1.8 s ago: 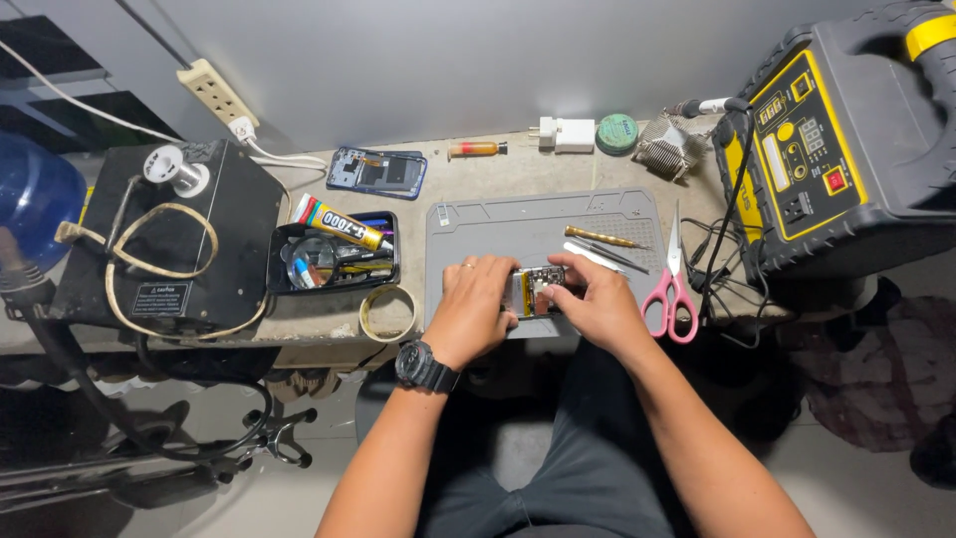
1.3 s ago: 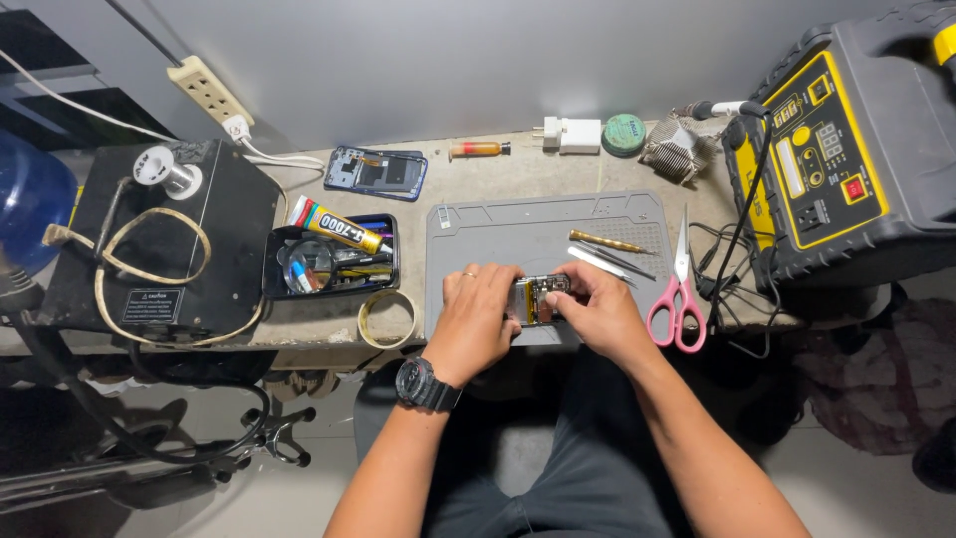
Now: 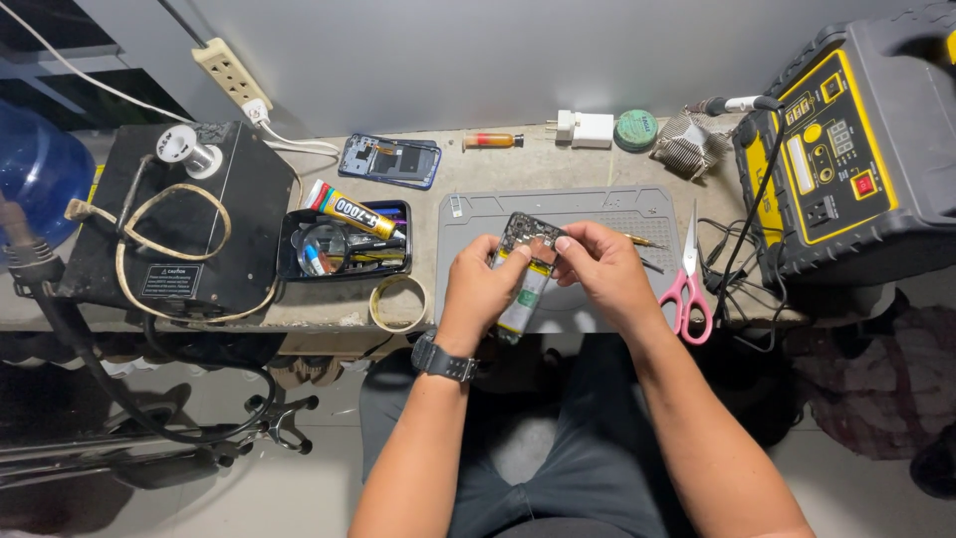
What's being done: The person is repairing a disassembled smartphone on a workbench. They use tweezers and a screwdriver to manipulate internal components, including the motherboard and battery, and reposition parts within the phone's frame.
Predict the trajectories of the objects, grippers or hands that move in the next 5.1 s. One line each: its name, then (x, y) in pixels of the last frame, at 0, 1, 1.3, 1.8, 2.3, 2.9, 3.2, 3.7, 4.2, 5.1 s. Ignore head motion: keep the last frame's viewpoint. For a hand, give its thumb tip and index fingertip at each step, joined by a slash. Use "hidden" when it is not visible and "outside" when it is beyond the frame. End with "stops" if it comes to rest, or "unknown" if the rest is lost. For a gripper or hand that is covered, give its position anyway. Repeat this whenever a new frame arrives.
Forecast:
opened smartphone with exposed battery: (521, 279) (518, 307) (517, 302) (518, 302) (517, 303) (516, 277) (521, 273) (512, 272) (529, 301) (516, 291)
left hand: (524, 250)/(515, 253) (530, 269)/(530, 269) (527, 263)/(527, 265) (530, 266)/(527, 269) (535, 264)/(529, 268) (551, 277)/(564, 240) (553, 273)/(549, 231) (546, 275)/(544, 242) (534, 279)/(514, 305) (510, 281)/(511, 280)
right hand: (559, 240)/(550, 237) (563, 244)/(540, 246) (544, 273)/(541, 241) (542, 264)/(541, 248) (566, 258)/(554, 239) (585, 266)/(573, 258) (584, 265)/(574, 258) (573, 267)/(566, 263) (437, 212)/(435, 207) (425, 178)/(434, 184)

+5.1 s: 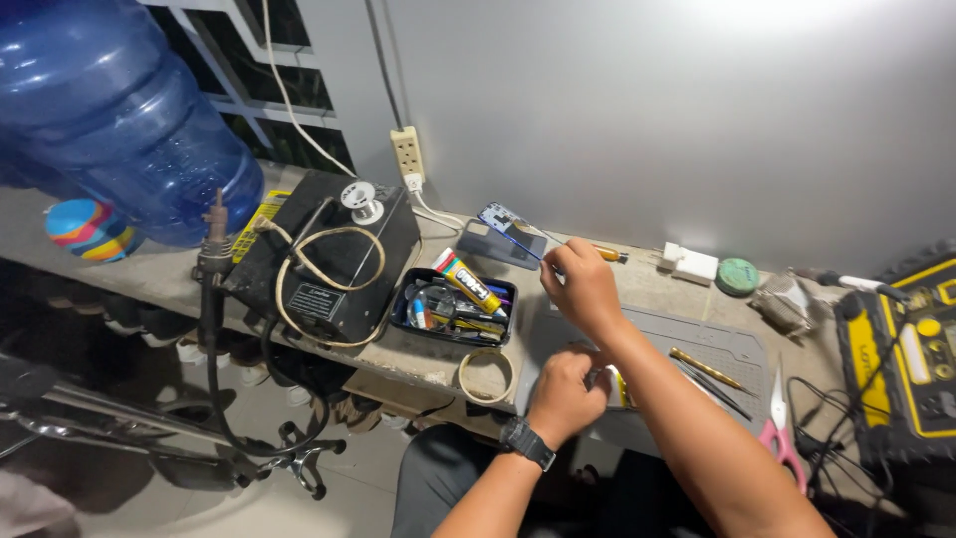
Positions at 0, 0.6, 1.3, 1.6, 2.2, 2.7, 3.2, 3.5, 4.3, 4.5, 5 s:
opened smartphone with exposed battery: (606, 384) (628, 369) (624, 391) (641, 388) stops
blue phone midframe: (523, 236) (647, 297) (625, 384) (626, 379) (631, 372) (633, 371) (634, 377) (641, 364) (637, 364) (641, 382) (642, 388)
left hand: (603, 373)/(603, 372) (680, 354)/(638, 292) (591, 412)/(597, 353) (592, 408)/(597, 351) (597, 398)/(598, 342) (601, 400)/(600, 344) (599, 403)/(601, 348) (607, 396)/(602, 340) (599, 398)/(597, 343) (602, 412)/(604, 357) (601, 414)/(604, 361)
right hand: (545, 262)/(552, 268) (681, 348)/(672, 355) (690, 395)/(685, 379) (690, 393)/(682, 375) (694, 391)/(682, 372) (698, 393)/(685, 377) (699, 396)/(685, 380) (700, 400)/(686, 383) (705, 418)/(680, 395) (701, 406)/(687, 386) (694, 408)/(681, 391)

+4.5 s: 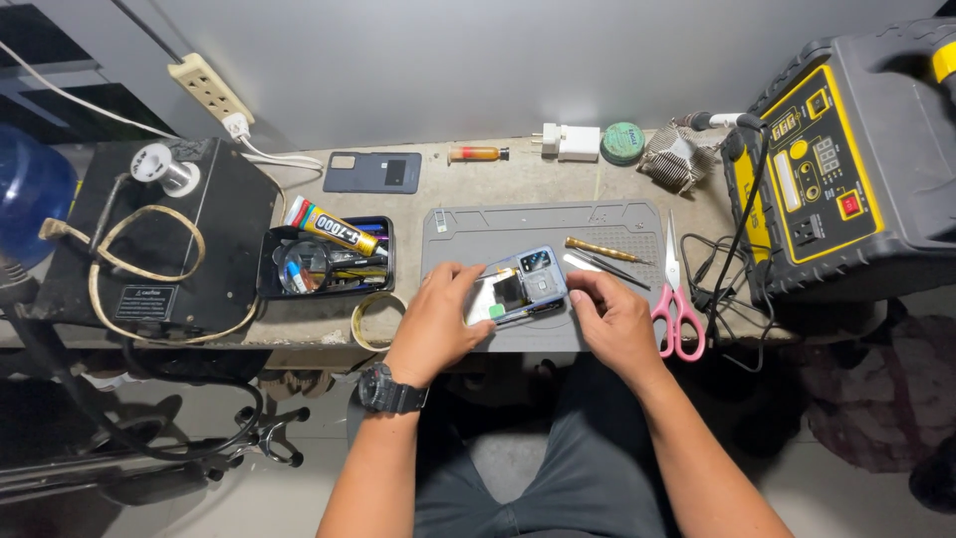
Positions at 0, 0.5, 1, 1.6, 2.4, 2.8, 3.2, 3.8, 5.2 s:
blue phone midframe: (511, 288) (511, 294) (507, 298) (507, 295) (413, 178) (391, 158) (386, 175) stops
gold precision screwdriver: (605, 251) (605, 251) (605, 251) (605, 251) (605, 251) (605, 251) (605, 251) (614, 259) (623, 235)
left hand: (487, 326)/(480, 270) (488, 328)/(483, 274) (487, 330)/(483, 280) (486, 330)/(480, 276) (423, 180)/(430, 162) (419, 168)/(424, 149) (412, 164)/(439, 174) (506, 306)/(498, 283) (523, 331)/(505, 290)
right hand: (581, 293)/(566, 276) (575, 296)/(560, 283) (572, 300)/(556, 291) (573, 296)/(562, 278) (570, 286)/(564, 272) (567, 289)/(559, 273) (578, 296)/(573, 284) (637, 262)/(618, 258) (602, 237)/(608, 228)

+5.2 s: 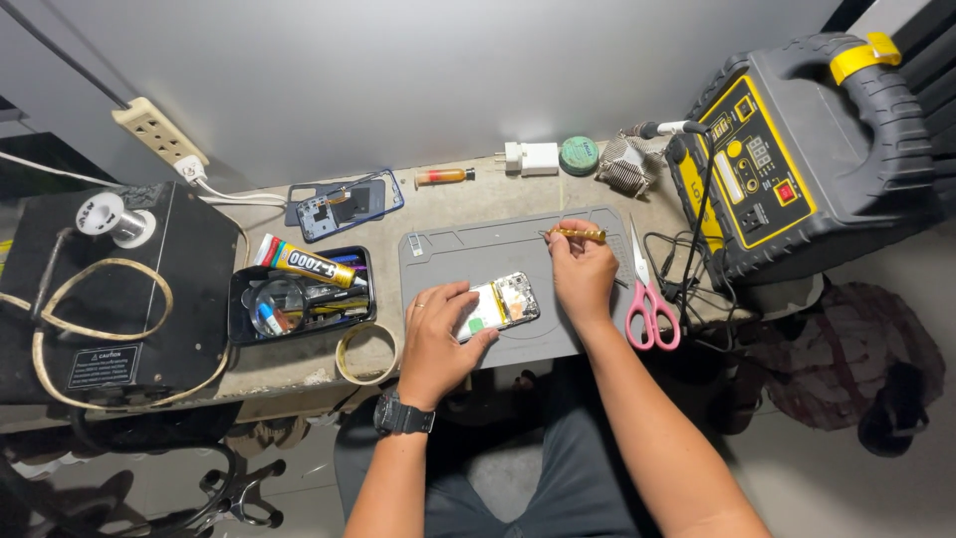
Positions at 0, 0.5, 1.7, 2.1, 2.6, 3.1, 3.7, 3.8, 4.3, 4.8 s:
opened smartphone with exposed battery: (484, 308) (484, 308) (477, 310) (479, 310) (470, 304) (467, 305) stops
gold precision screwdriver: (577, 233) (572, 234) (560, 240) (567, 237) (568, 279) (553, 289) (551, 293) (551, 293) (535, 290) (530, 285)
right hand: (558, 238)/(562, 229) (555, 238)/(559, 227) (546, 244)/(547, 231) (548, 242)/(551, 232) (549, 292)/(547, 282) (538, 298)/(536, 288) (537, 303)/(535, 293) (538, 304)/(535, 294) (526, 299)/(521, 293) (522, 298)/(517, 287)

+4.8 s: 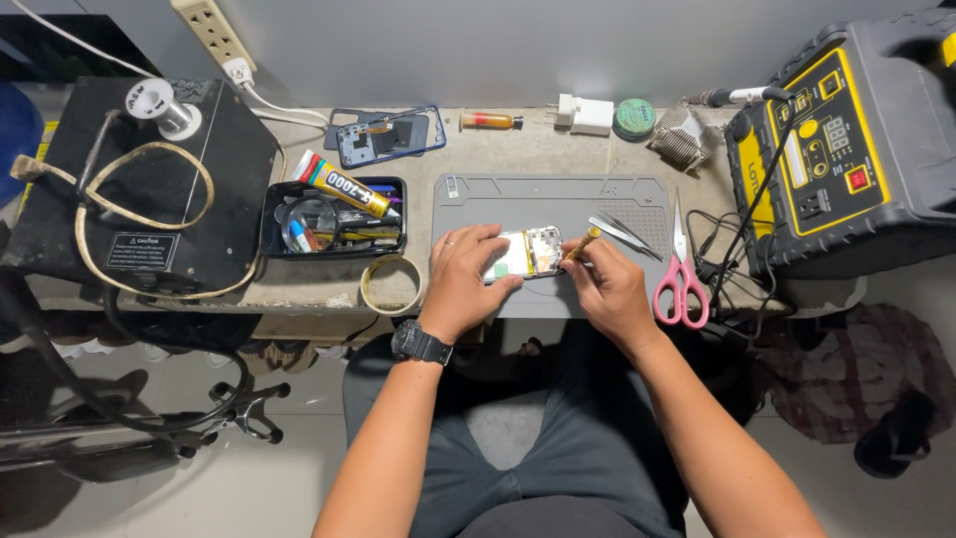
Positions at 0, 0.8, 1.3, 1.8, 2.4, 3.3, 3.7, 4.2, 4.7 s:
left hand: (522, 281)/(507, 245) (542, 284)/(545, 267) (542, 282)/(545, 267) (543, 283)/(544, 267) (540, 283)/(543, 267) (541, 285)/(544, 267) (541, 286)/(543, 268) (543, 285)/(540, 250) (543, 280)/(537, 247)
right hand: (567, 258)/(564, 246) (563, 258)/(584, 212) (565, 259)/(570, 218) (565, 253)/(566, 216) (568, 250)/(560, 215) (565, 251)/(558, 221) (565, 250)/(562, 211) stops

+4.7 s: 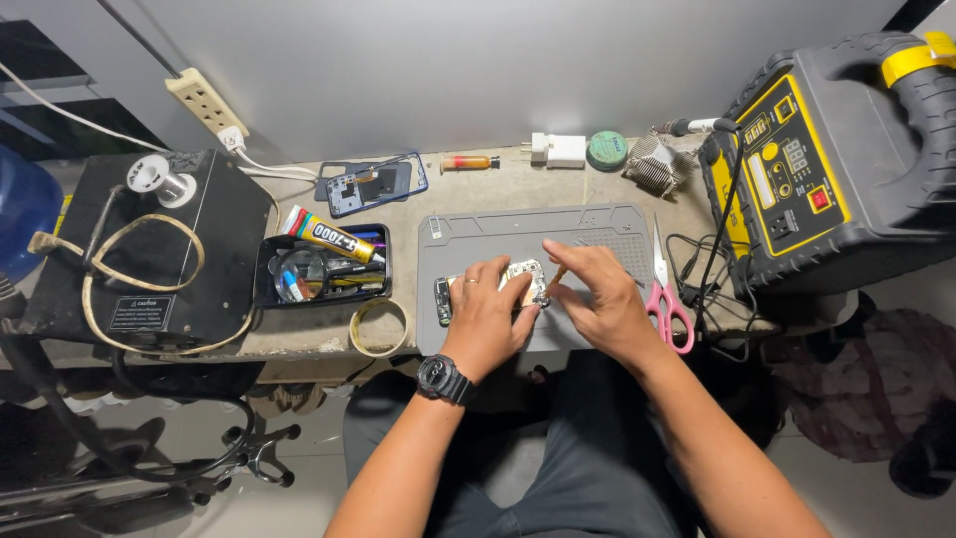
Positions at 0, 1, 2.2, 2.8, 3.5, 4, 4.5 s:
opened smartphone with exposed battery: (491, 291) (491, 293) (521, 304) (527, 299) (535, 296) (531, 297) (527, 303)
left hand: (536, 311)/(527, 279) (493, 324)/(495, 267) (524, 317)/(519, 285) (501, 281)/(505, 280) (484, 287)/(501, 293) (481, 283)/(498, 291) (477, 282)/(492, 293)
right hand: (547, 286)/(543, 244) (574, 297)/(566, 292) (550, 266)/(531, 260) (524, 280)/(517, 250) (529, 281)/(518, 244) (527, 284)/(522, 244) (522, 288)/(520, 247)

